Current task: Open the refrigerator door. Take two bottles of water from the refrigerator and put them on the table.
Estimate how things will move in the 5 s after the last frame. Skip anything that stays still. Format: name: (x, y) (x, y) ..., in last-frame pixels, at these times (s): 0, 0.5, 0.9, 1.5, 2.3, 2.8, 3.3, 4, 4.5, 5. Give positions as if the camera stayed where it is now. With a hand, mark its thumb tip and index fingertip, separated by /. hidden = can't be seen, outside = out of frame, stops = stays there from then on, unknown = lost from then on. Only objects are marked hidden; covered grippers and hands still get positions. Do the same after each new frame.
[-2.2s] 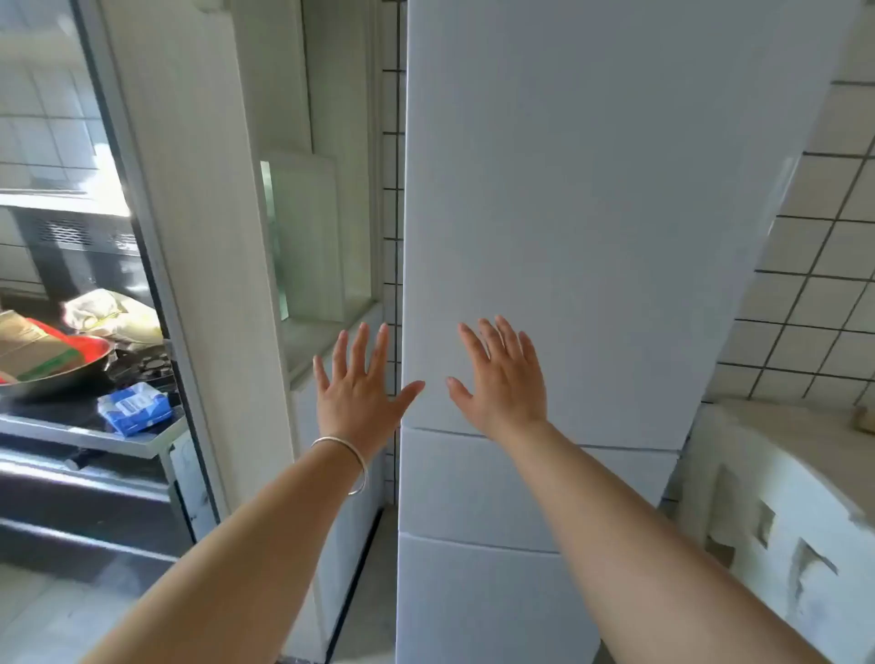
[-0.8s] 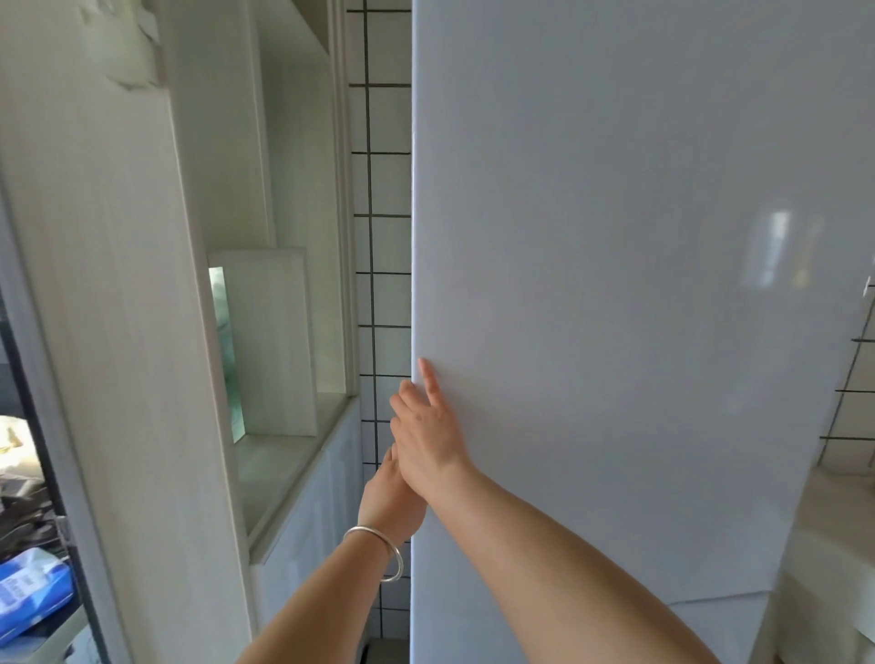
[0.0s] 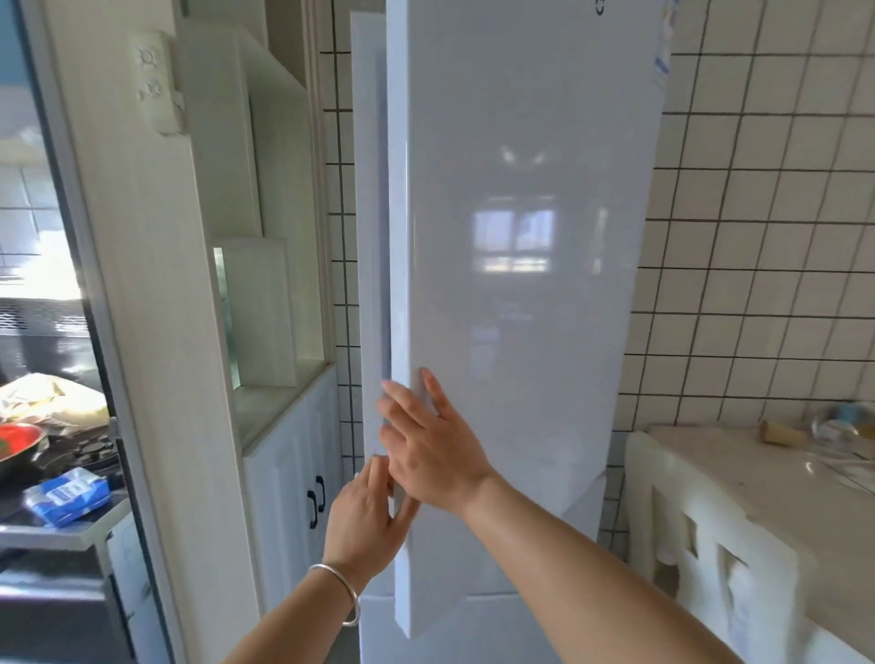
white refrigerator door: (513, 301) (789, 382) outside (869, 326) outside stops
blue-capped water bottle: hidden (419, 316) (419, 316) (419, 316) (419, 316) (419, 316) (419, 316) (419, 316) (420, 314) (433, 298)
blue-capped water bottle: hidden (449, 316) (449, 316) (449, 316) (449, 316) (449, 316) (449, 316) (449, 316) (448, 316) (467, 302)
left hand: (419, 484)/(396, 486) (698, 628)/(679, 591) outside outside outside (740, 459)/(724, 429) (486, 404)/(475, 386) (437, 341)/(413, 318) (438, 323)/(417, 324) (452, 311)/(430, 299)
right hand: (391, 438)/(392, 428) (715, 559)/(796, 492) outside outside outside (804, 440)/(809, 425) (527, 391)/(526, 385) (444, 336)/(461, 323) (434, 324)/(454, 315) (452, 312)/(469, 305)

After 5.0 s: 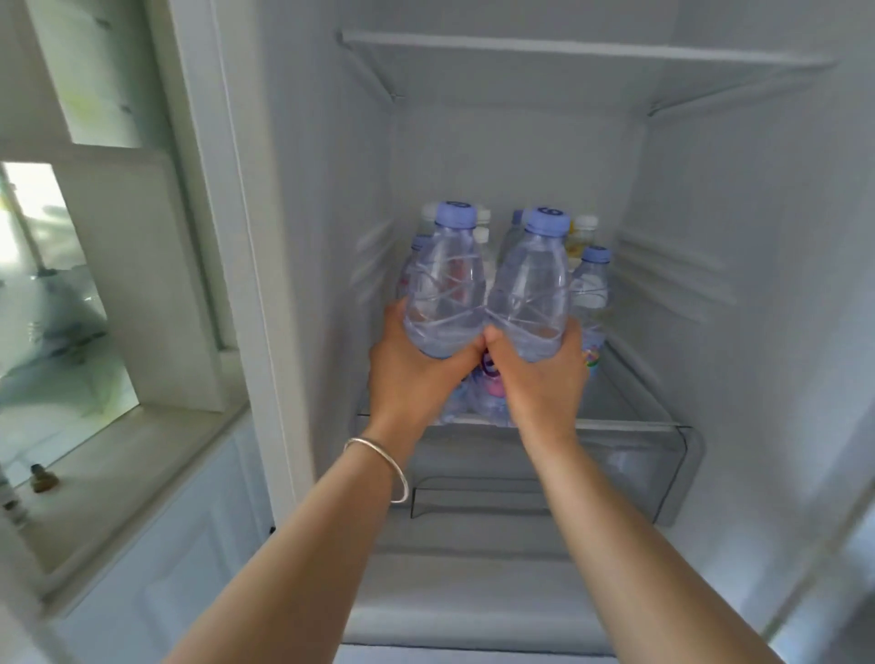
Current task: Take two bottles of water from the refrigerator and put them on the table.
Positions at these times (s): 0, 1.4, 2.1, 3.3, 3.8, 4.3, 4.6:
blue-capped water bottle: (446, 308) hidden hidden outside outside outside outside
blue-capped water bottle: (526, 312) hidden hidden outside outside outside outside

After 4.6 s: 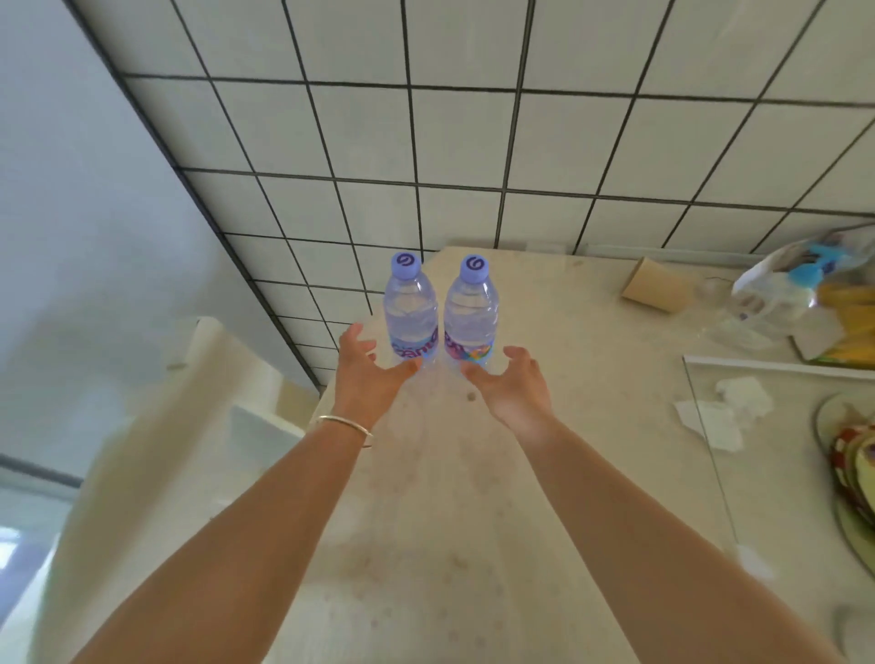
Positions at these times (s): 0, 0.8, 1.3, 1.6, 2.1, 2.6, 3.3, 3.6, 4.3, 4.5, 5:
left hand: (418, 360)/(363, 326) outside unknown

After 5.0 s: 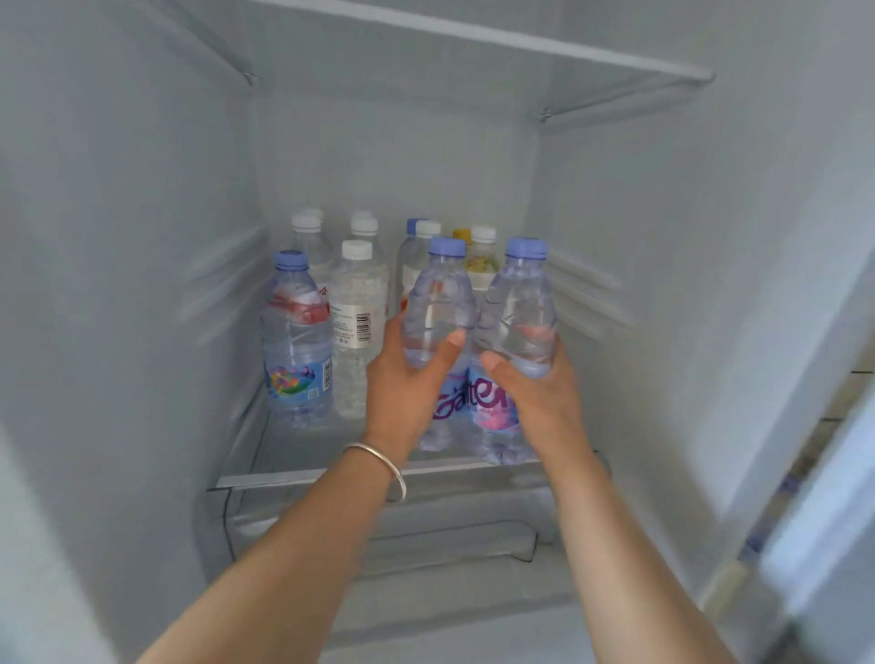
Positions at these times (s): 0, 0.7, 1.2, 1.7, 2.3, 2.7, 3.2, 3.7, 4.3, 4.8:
blue-capped water bottle: (439, 340) outside hidden hidden hidden outside outside outside (812, 508) (811, 512)
blue-capped water bottle: (514, 349) outside hidden hidden hidden hidden outside outside (845, 515) (832, 522)
left hand: (455, 332)/(420, 306) outside unknown
right hand: (479, 361)/(506, 333) outside unknown

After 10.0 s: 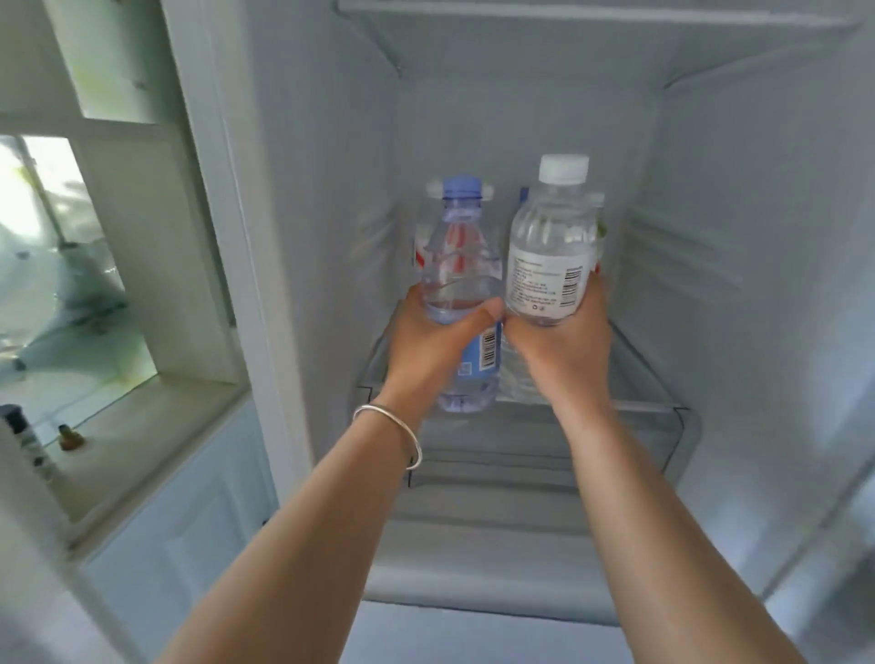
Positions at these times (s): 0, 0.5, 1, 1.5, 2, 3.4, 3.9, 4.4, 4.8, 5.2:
blue-capped water bottle: (462, 294) outside hidden hidden hidden outside outside outside outside outside
white-capped clear water bottle: (547, 278) outside hidden hidden hidden outside outside outside stops
left hand: (499, 308)/(467, 290) outside unknown
right hand: (497, 312)/(543, 270) outside unknown

